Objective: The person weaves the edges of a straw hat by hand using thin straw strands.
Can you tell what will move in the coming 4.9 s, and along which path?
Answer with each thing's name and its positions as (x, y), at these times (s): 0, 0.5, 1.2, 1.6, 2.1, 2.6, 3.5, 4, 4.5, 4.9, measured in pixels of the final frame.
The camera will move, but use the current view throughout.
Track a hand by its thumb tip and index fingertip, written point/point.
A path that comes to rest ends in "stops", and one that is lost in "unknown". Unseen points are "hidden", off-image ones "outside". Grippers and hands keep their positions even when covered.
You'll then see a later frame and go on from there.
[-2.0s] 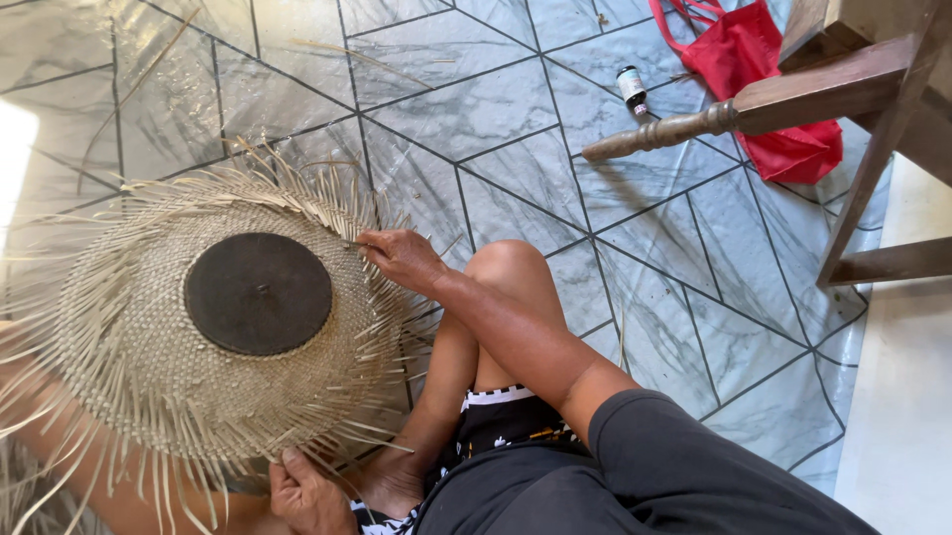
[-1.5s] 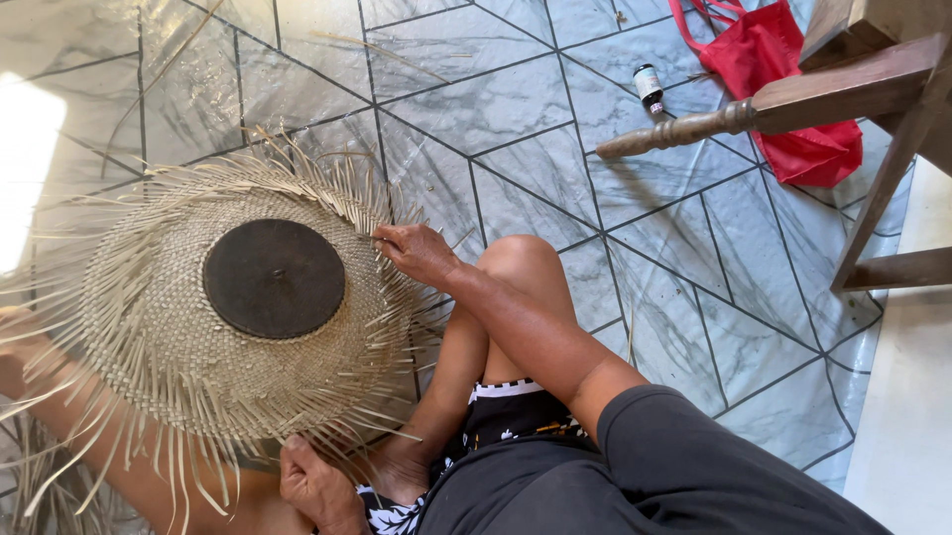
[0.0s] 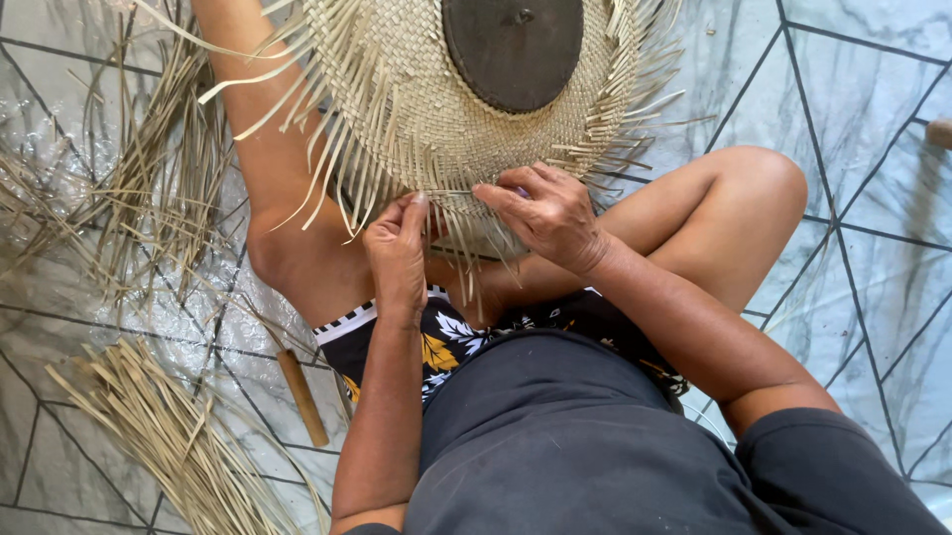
woven straw hat with dark round top: (479, 62) (482, 64) (475, 26) (469, 31) (466, 31) (488, 42) (487, 50) (487, 50) (481, 42) (486, 49)
small purple-handled metal tool: (488, 193) (485, 195) (484, 200) (465, 200) stops
left hand: (422, 195)/(424, 199) (421, 192)/(431, 200) (423, 198)/(423, 205) (431, 199)/(424, 207) (424, 201)/(411, 216) (442, 198)/(435, 201) (437, 209)/(435, 199) (435, 205)/(441, 196) (433, 210)/(436, 200) (428, 211)/(436, 201)

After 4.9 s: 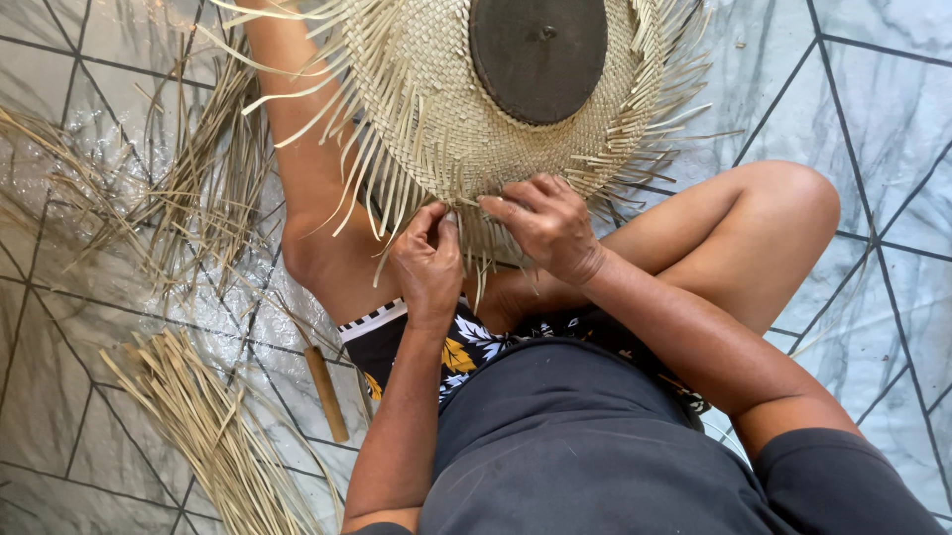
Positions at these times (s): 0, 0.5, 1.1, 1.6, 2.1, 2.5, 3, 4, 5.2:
right hand: (497, 206)/(483, 203) (493, 199)/(479, 193) stops

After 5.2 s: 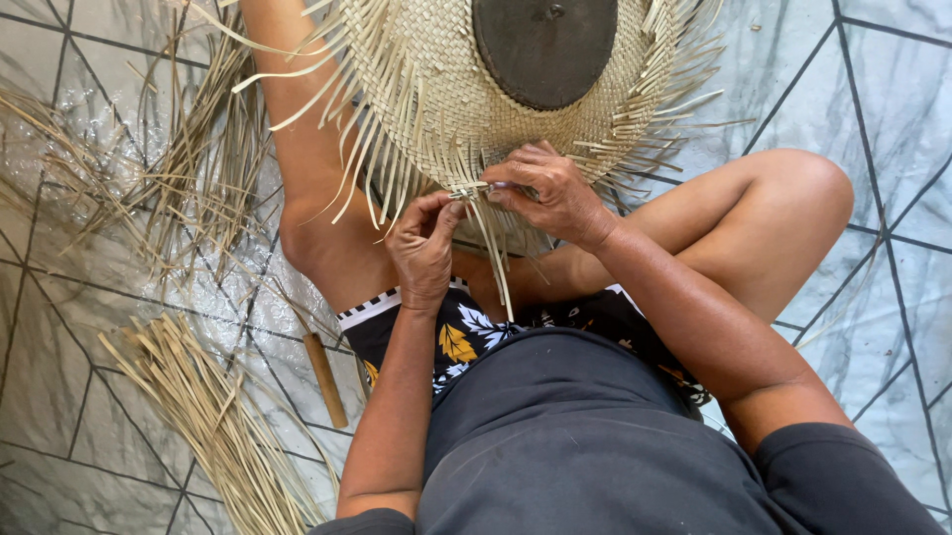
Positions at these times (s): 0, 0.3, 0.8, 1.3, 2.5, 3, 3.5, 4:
woven straw hat with dark round top: (512, 51) (512, 51) (513, 51) (512, 52) (511, 22) (494, 34) (514, 50) (514, 52)

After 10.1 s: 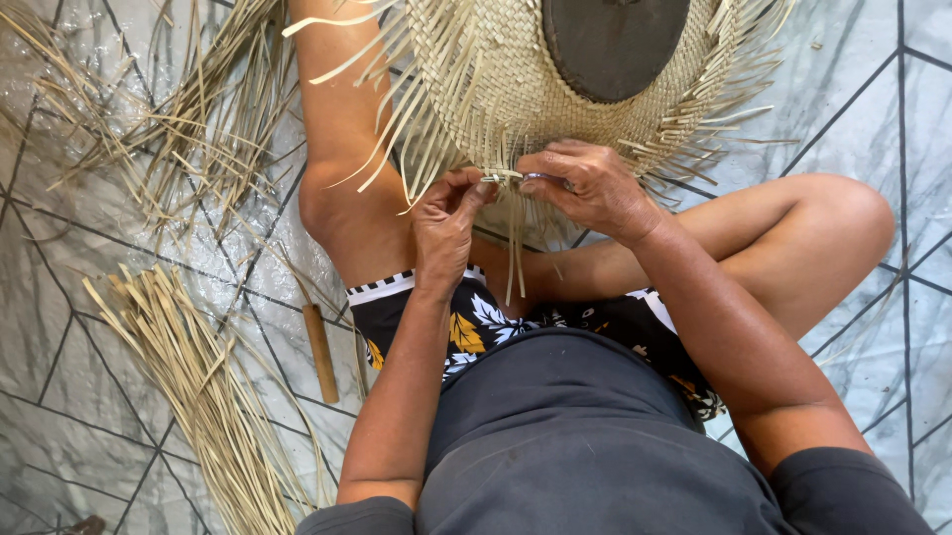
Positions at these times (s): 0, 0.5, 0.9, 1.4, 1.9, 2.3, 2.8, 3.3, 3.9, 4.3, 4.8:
left hand: (488, 181)/(485, 177) (487, 182)/(481, 178) (490, 187)/(482, 182) (494, 186)/(487, 183) (493, 189)/(484, 188) (494, 191)/(481, 189) (491, 170)/(491, 182) (495, 172)/(490, 181) (504, 174)/(495, 188) (518, 168)/(501, 182) (511, 166)/(499, 176)
right hand: (520, 174)/(507, 163) (523, 178)/(510, 167) (526, 182)/(512, 171) (523, 181)/(510, 172) (523, 181)/(508, 170) (522, 182)/(510, 175) (526, 178)/(513, 171) (536, 173)/(531, 173) (539, 174)/(540, 174) (541, 178)/(529, 178) (558, 176)/(548, 179)

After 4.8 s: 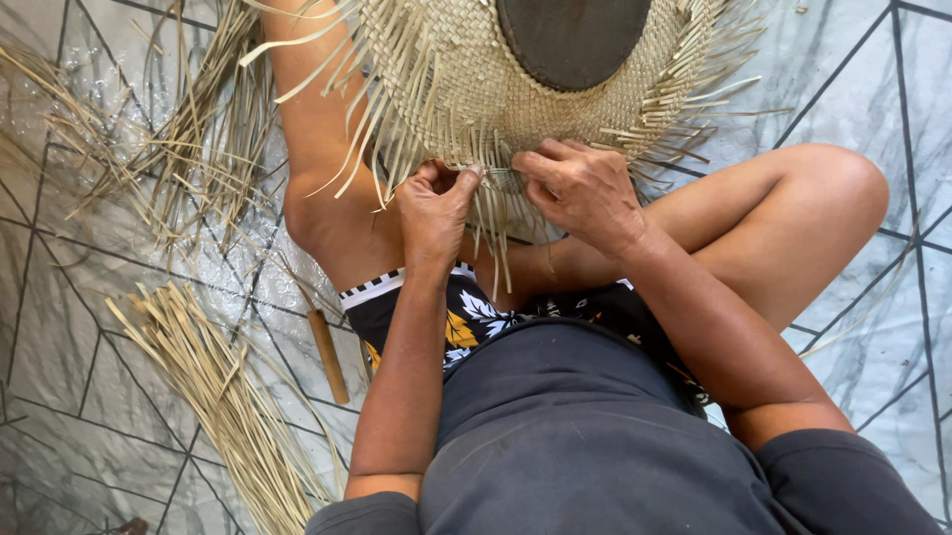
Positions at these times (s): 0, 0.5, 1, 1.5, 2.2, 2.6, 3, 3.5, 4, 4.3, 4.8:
woven straw hat with dark round top: (533, 42) (534, 39) (535, 42) (535, 46) (530, 61) (532, 60) (534, 58) (530, 58) (534, 57) (537, 58) (536, 48)
small purple-handled metal tool: (507, 171) (522, 177) (518, 173) (518, 174) (496, 174) (486, 175) (511, 160) (530, 185) (475, 122) (481, 114) (505, 104)
left hand: (485, 164)/(474, 174) (479, 185)/(467, 177) (459, 171)/(457, 172) (453, 166)/(458, 173) (458, 168)/(462, 175) (459, 168)/(460, 171) (444, 168)/(456, 173) (459, 177)/(452, 172) (440, 178)/(453, 171) (466, 182)/(465, 172) (453, 177)/(455, 165)
right hand: (533, 169)/(523, 174) (526, 182)/(511, 175) (520, 178)/(508, 171) (527, 186)/(511, 176) (521, 182)/(503, 177) (503, 183)/(493, 179) (531, 164)/(517, 156) (509, 192)/(513, 178) (468, 122)/(460, 108) (457, 114)/(463, 107) (477, 107)/(482, 85)

